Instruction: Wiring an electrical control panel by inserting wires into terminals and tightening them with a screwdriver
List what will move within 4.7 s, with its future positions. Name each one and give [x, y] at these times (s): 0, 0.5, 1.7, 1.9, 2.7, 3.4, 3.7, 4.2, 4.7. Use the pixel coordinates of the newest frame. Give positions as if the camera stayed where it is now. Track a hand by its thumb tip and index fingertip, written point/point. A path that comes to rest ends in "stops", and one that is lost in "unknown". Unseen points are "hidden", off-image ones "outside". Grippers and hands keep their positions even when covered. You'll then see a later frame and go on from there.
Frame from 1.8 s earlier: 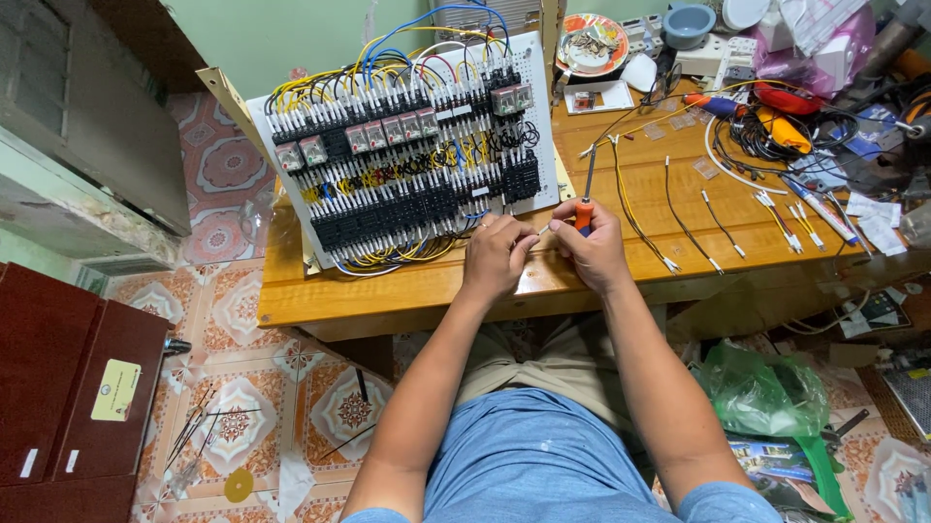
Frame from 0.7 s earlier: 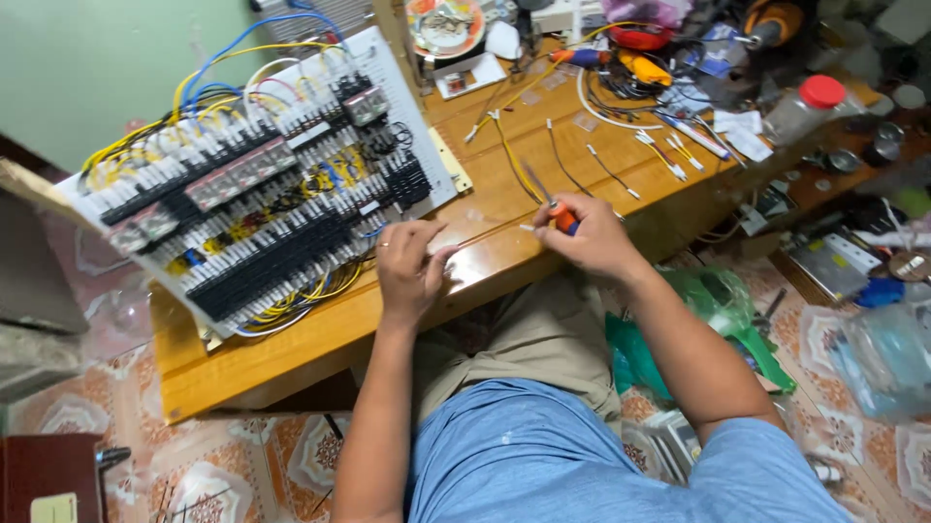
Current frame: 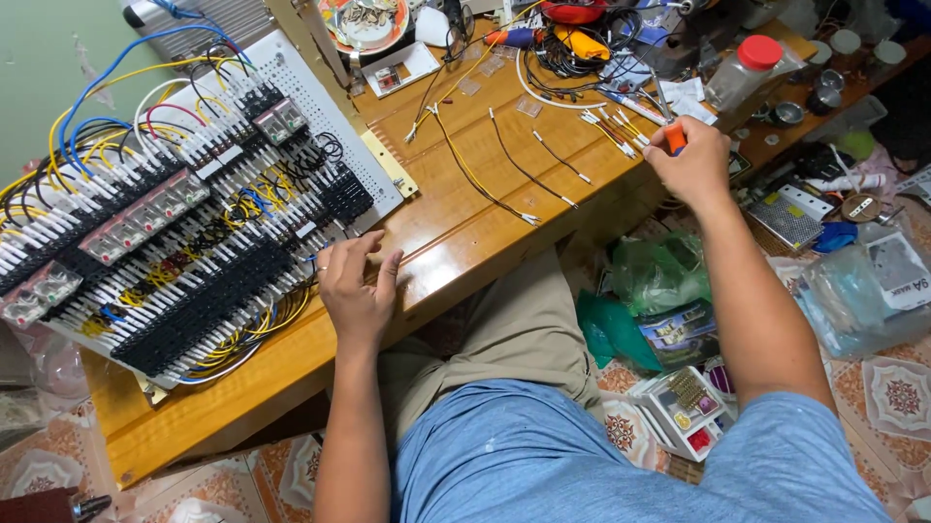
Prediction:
orange and blue screwdriver: [675, 132] [660, 129] [477, 203] [427, 231] [375, 240] [343, 239] stops
short yellow wire with white ends: [639, 135] [632, 128] [591, 160] stops
left hand: [399, 250]/[382, 233] [402, 250]/[387, 236] [387, 251]/[368, 250] [390, 254]/[364, 244] [373, 250]/[360, 236] [350, 243]/[344, 240] stops
right hand: [650, 152]/[657, 141] [641, 149]/[645, 139] [495, 214]/[497, 196] [443, 239]/[440, 231] [389, 245]/[384, 241] [354, 245]/[352, 246] [359, 245]/[353, 247] [370, 254]/[363, 257] [366, 244]/[357, 248]

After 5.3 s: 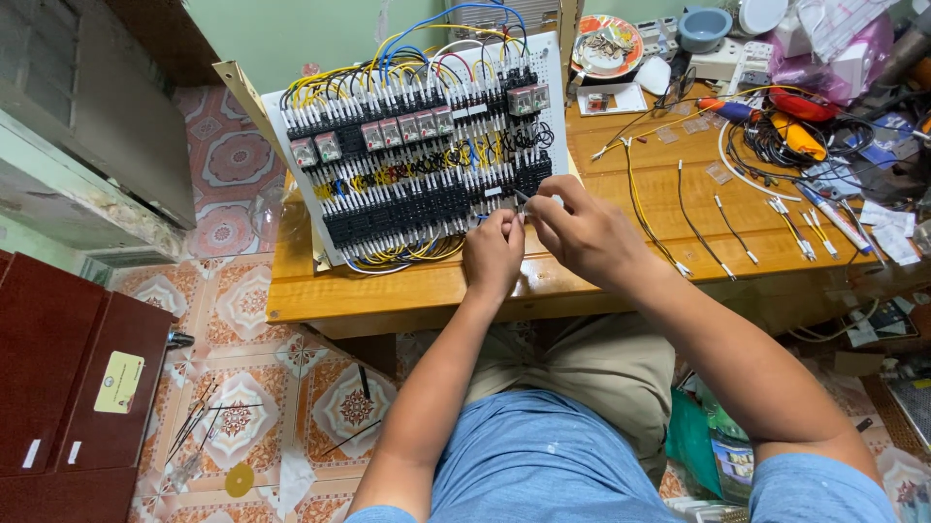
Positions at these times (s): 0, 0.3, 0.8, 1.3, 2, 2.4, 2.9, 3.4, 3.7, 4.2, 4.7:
orange and blue screwdriver: [538, 208] [538, 208] [536, 209] [539, 206] [536, 206] [535, 205] [537, 205] [565, 212] [555, 216] [547, 218] [541, 213]
right hand: [544, 215]/[533, 209] [545, 218]/[528, 210] [545, 218]/[542, 204] [549, 223]/[541, 188] [545, 215]/[540, 197] [544, 213]/[540, 191] [546, 212]/[550, 208] [573, 214]/[580, 209] [563, 221]/[570, 215] [554, 232]/[556, 219] [546, 225]/[540, 209]

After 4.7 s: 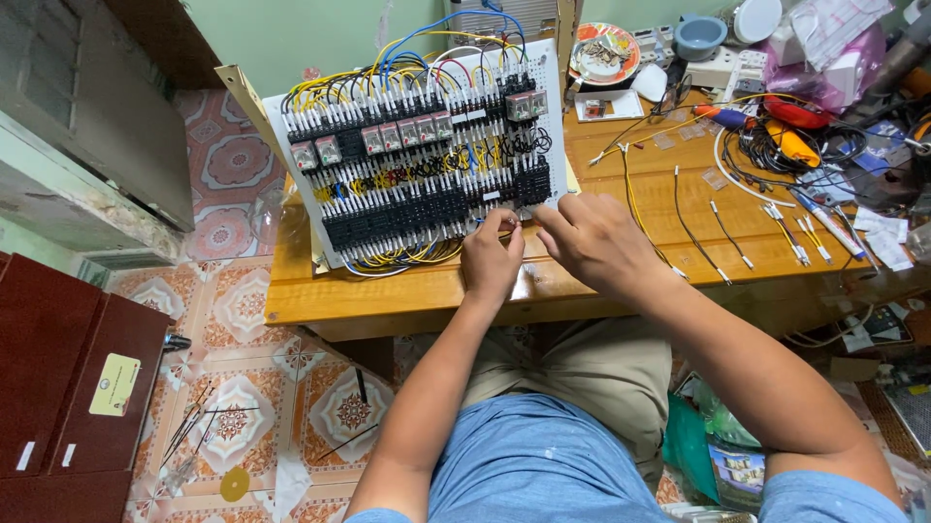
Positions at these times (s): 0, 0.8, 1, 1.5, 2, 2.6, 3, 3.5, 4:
orange and blue screwdriver: [540, 216] [539, 222] [542, 220] [541, 218] [543, 216] [541, 217] [541, 217] [560, 204] [589, 208]
short yellow wire with white ends: [514, 224] hidden hidden hidden hidden hidden hidden [546, 242] [545, 238]
left hand: [518, 232]/[516, 224] [543, 258]/[546, 247] [539, 254]/[539, 251] [545, 254]/[539, 250] [543, 258]/[543, 246] [541, 258]/[544, 248] [543, 259]/[543, 246] [550, 252]/[552, 242] [542, 239]/[549, 230]
right hand: [544, 228]/[538, 213] [551, 237]/[539, 206] [537, 234]/[544, 200] [545, 230]/[540, 199] [546, 233]/[545, 200] [542, 232]/[547, 203] [542, 227]/[546, 206] [571, 201]/[585, 195] [561, 224]/[561, 214]

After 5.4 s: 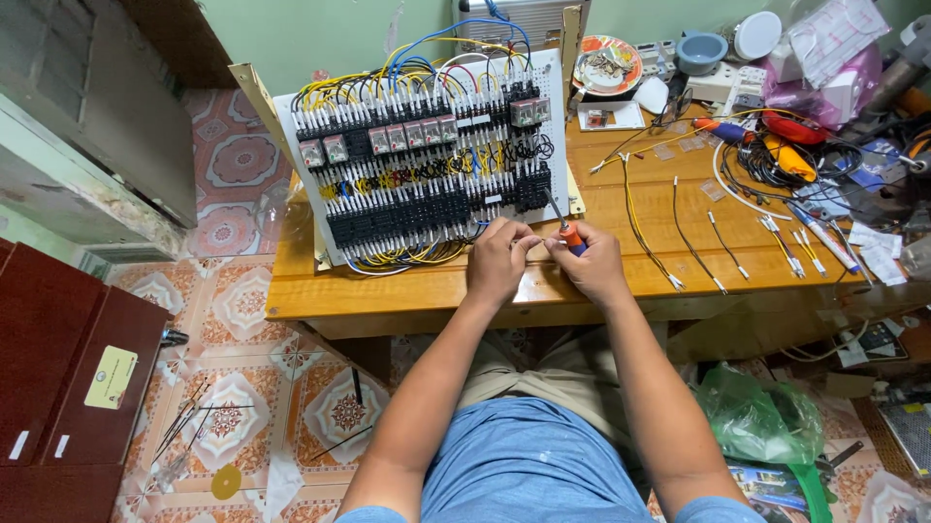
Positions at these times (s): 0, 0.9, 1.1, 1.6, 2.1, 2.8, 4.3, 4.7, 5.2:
orange and blue screwdriver: [569, 232] [564, 233] [566, 232] [581, 222] [594, 219] [605, 216] stops
short yellow wire with white ends: [540, 240] [540, 240] [540, 239] [545, 235] [549, 229] stops
left hand: [538, 237]/[530, 240] [537, 237]/[535, 239] [536, 238]/[534, 241] [537, 235]/[532, 237] [537, 235]/[533, 234] [535, 229]/[531, 229] [517, 219]/[517, 227] [513, 216]/[516, 228] [534, 230]/[532, 231]
right hand: [546, 242]/[549, 239] [547, 242]/[547, 238] [544, 241]/[545, 234] [552, 232]/[555, 235] [566, 222]/[567, 226] [573, 218]/[573, 222] [580, 214]/[579, 218] [579, 215]/[578, 219] [572, 220]/[572, 225]

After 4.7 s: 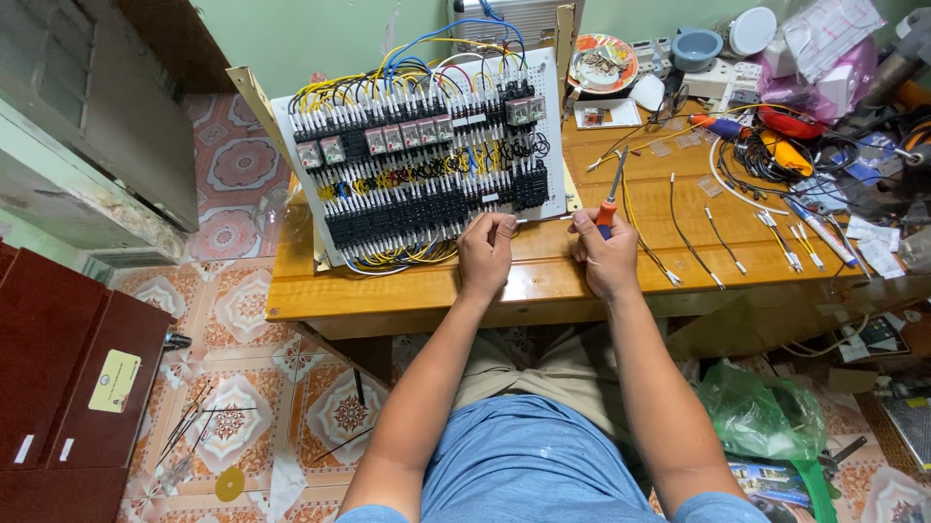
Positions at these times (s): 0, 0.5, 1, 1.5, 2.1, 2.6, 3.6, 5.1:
orange and blue screwdriver: [607, 212] [601, 213] [597, 219] [603, 266] [852, 270] [845, 263] [801, 257] [556, 220]
short yellow wire with white ends: [544, 219] [549, 223] [544, 224] [571, 264] [825, 265] [813, 258] [777, 241] [777, 241]
left hand: [510, 214]/[513, 225] [531, 227]/[529, 228] [522, 221]/[524, 221] [551, 251]/[554, 249] [559, 262]/[556, 241] [561, 261]/[557, 246] [532, 243]/[520, 230] [535, 246]/[524, 235]
right hand: [576, 212]/[575, 216] [569, 217]/[570, 222] [566, 220]/[568, 225] [595, 281]/[596, 279] [826, 269]/[829, 287] [819, 268]/[827, 281] [793, 277]/[821, 260] [559, 226]/[565, 221]

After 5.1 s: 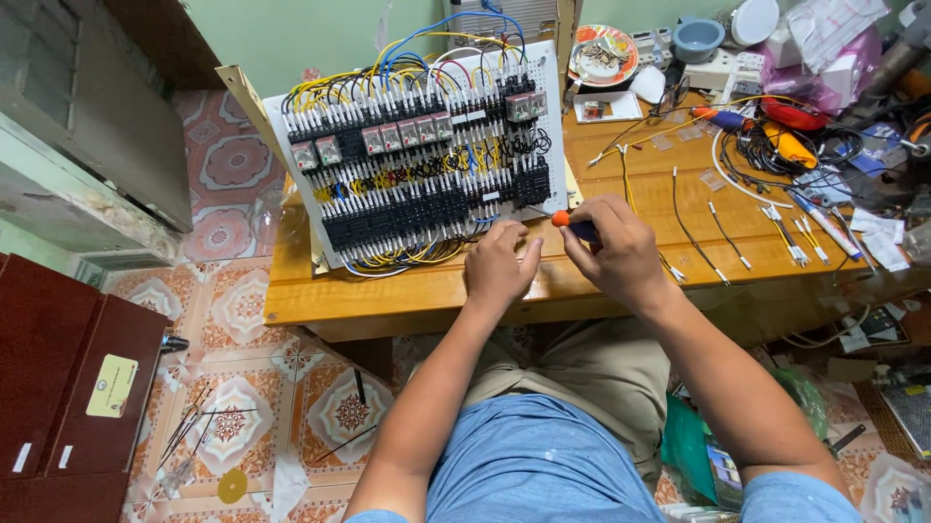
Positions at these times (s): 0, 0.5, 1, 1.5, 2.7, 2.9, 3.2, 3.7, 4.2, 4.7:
orange and blue screwdriver: [561, 219] [542, 222] [547, 220] [545, 222] [547, 221] [546, 222] [547, 222] [541, 223] [494, 233] [468, 238]
short dark wire with white ends: hidden hidden [524, 224] [526, 229] [518, 268] [518, 267] [520, 273] [519, 272] hidden hidden
left hand: [539, 245]/[527, 234] [525, 239]/[522, 224] [520, 233]/[521, 224] [525, 242]/[524, 231] [521, 274]/[521, 268] [519, 274]/[519, 271] [523, 273]/[521, 270] [521, 271]/[520, 269] [507, 270]/[507, 271] [507, 276]/[503, 279]
right hand: [565, 226]/[571, 221] [535, 248]/[539, 238] [550, 241]/[537, 232] [556, 233]/[549, 230] [552, 240]/[557, 211] [555, 240]/[553, 212] [555, 242]/[552, 207] [551, 231]/[543, 210] [502, 245]/[503, 235] [474, 251]/[476, 243]

